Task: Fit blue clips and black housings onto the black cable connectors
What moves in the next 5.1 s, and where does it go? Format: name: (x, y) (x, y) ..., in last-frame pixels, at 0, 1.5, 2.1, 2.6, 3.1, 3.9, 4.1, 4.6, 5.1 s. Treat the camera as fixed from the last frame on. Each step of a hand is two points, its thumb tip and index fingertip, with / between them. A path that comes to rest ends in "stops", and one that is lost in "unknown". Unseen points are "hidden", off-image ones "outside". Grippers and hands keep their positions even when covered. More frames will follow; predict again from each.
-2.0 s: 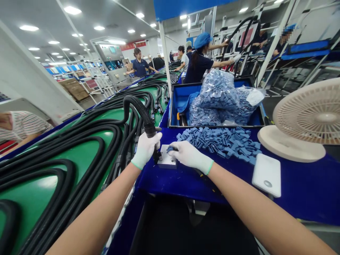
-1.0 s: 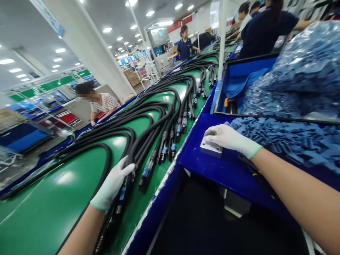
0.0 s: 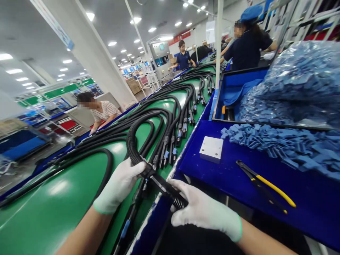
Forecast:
black corrugated cable with connector: (136, 157) (167, 160) (172, 154) (173, 150) (174, 152) (180, 162) (178, 170) (178, 159) (172, 132)
yellow and black handled pliers: (260, 183) (256, 172) (224, 162) (223, 162) (222, 161) (268, 173) stops
left hand: (146, 163)/(147, 165) (205, 162)/(203, 156) (211, 158)/(210, 154) (218, 145)/(220, 144) (222, 148)/(220, 141) (223, 178)/(234, 178) (220, 182)/(233, 184) (220, 181)/(219, 167) (193, 139)/(191, 137)
right hand: (174, 224)/(168, 184) (264, 183)/(261, 180) (237, 180)/(216, 166) unknown

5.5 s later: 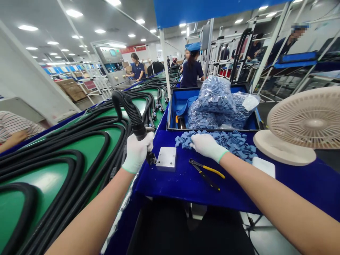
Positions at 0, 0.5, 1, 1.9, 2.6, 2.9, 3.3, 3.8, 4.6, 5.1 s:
black corrugated cable with connector: (134, 117) (149, 119) (149, 118) (61, 252) hidden hidden hidden hidden hidden hidden
black corrugated cable with connector: hidden hidden hidden hidden (86, 184) (92, 206) (104, 194) (108, 188) (114, 187) (116, 185)
yellow and black handled pliers: (205, 171) (205, 171) (205, 171) (205, 171) (205, 171) (205, 171) (194, 174) (169, 183) (171, 184) (177, 173)
small blue plastic clip: (191, 142) (175, 150) (158, 149) outside hidden hidden hidden hidden hidden hidden
left hand: (154, 134)/(153, 131) (162, 136)/(161, 134) (163, 136)/(161, 134) outside/(59, 241) (98, 201)/(92, 188) (136, 226)/(147, 226) (155, 185)/(155, 178) (155, 180)/(158, 170) (161, 182)/(162, 174) (170, 165)/(172, 159)
right hand: (192, 145)/(194, 142) (176, 154)/(171, 152) (157, 156)/(164, 155) (160, 159)/(159, 157) (135, 221)/(133, 225) (162, 226)/(166, 235) (200, 181)/(203, 184) (184, 198)/(166, 178) (186, 198)/(172, 198) (184, 191)/(175, 186)

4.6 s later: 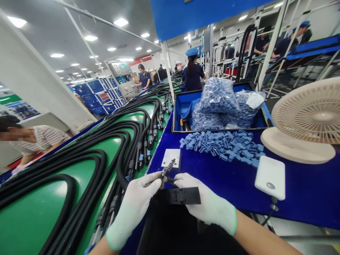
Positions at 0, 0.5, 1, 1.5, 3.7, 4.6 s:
black corrugated cable with connector: (123, 182) (125, 180) (124, 178) (130, 178) (151, 123) (100, 153)
yellow and black handled pliers: (173, 181) (178, 172) (198, 171) (215, 170) stops
small blue plastic clip: hidden hidden hidden hidden (183, 148) (120, 185)
left hand: (163, 178)/(164, 173) (171, 164)/(174, 159) (172, 164)/(174, 162) (176, 178)/(180, 170) (165, 138)/(163, 137) (111, 158)/(117, 155)
right hand: (186, 195)/(174, 194) (185, 189)/(177, 184) unknown

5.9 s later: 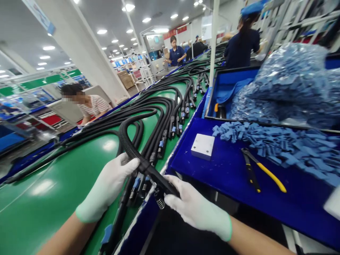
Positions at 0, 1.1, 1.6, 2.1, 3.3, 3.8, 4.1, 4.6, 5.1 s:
black corrugated cable with connector: (132, 152) (154, 160) (155, 158) (156, 159) (163, 153) (164, 168) (163, 171) (176, 147) (169, 114)
yellow and black handled pliers: (257, 168) (223, 165) (220, 171) (225, 174) (316, 175) stops
right hand: (168, 200)/(160, 182) (240, 187)/(222, 175) (227, 194)/(205, 171) (224, 191)/(215, 188) (245, 186)/(232, 166) (224, 192)/(216, 164) (225, 195)/(218, 166) (231, 185)/(234, 167) (235, 137)/(236, 135)

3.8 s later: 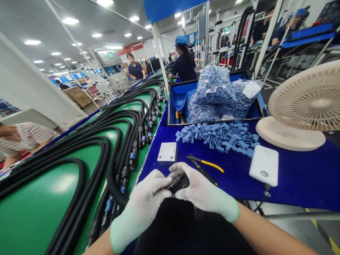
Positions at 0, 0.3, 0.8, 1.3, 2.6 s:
black corrugated cable with connector: (118, 196) (117, 200) (130, 168) (116, 138) (136, 117)
left hand: (167, 188)/(174, 186) (170, 188)/(174, 167) (173, 191)/(174, 191) (147, 152)/(146, 147) (157, 130)/(154, 132)
right hand: (179, 196)/(171, 172) (180, 198)/(172, 174) (184, 187)/(185, 170) (190, 140)/(192, 138) (173, 157)/(169, 156)

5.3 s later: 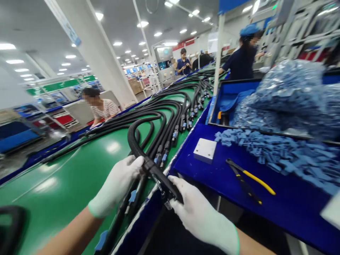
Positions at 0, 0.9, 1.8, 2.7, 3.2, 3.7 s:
black corrugated cable with connector: (137, 150) (159, 158) (166, 151) (165, 148) (166, 153) (162, 161)
yellow and black handled pliers: (246, 178) (234, 165) (209, 166) (228, 159) (247, 169) (247, 169)
right hand: (172, 204)/(164, 179) (240, 175)/(240, 175) (216, 182)/(217, 180) (235, 176)/(228, 166) (212, 176)/(210, 150) (209, 182)/(204, 149)

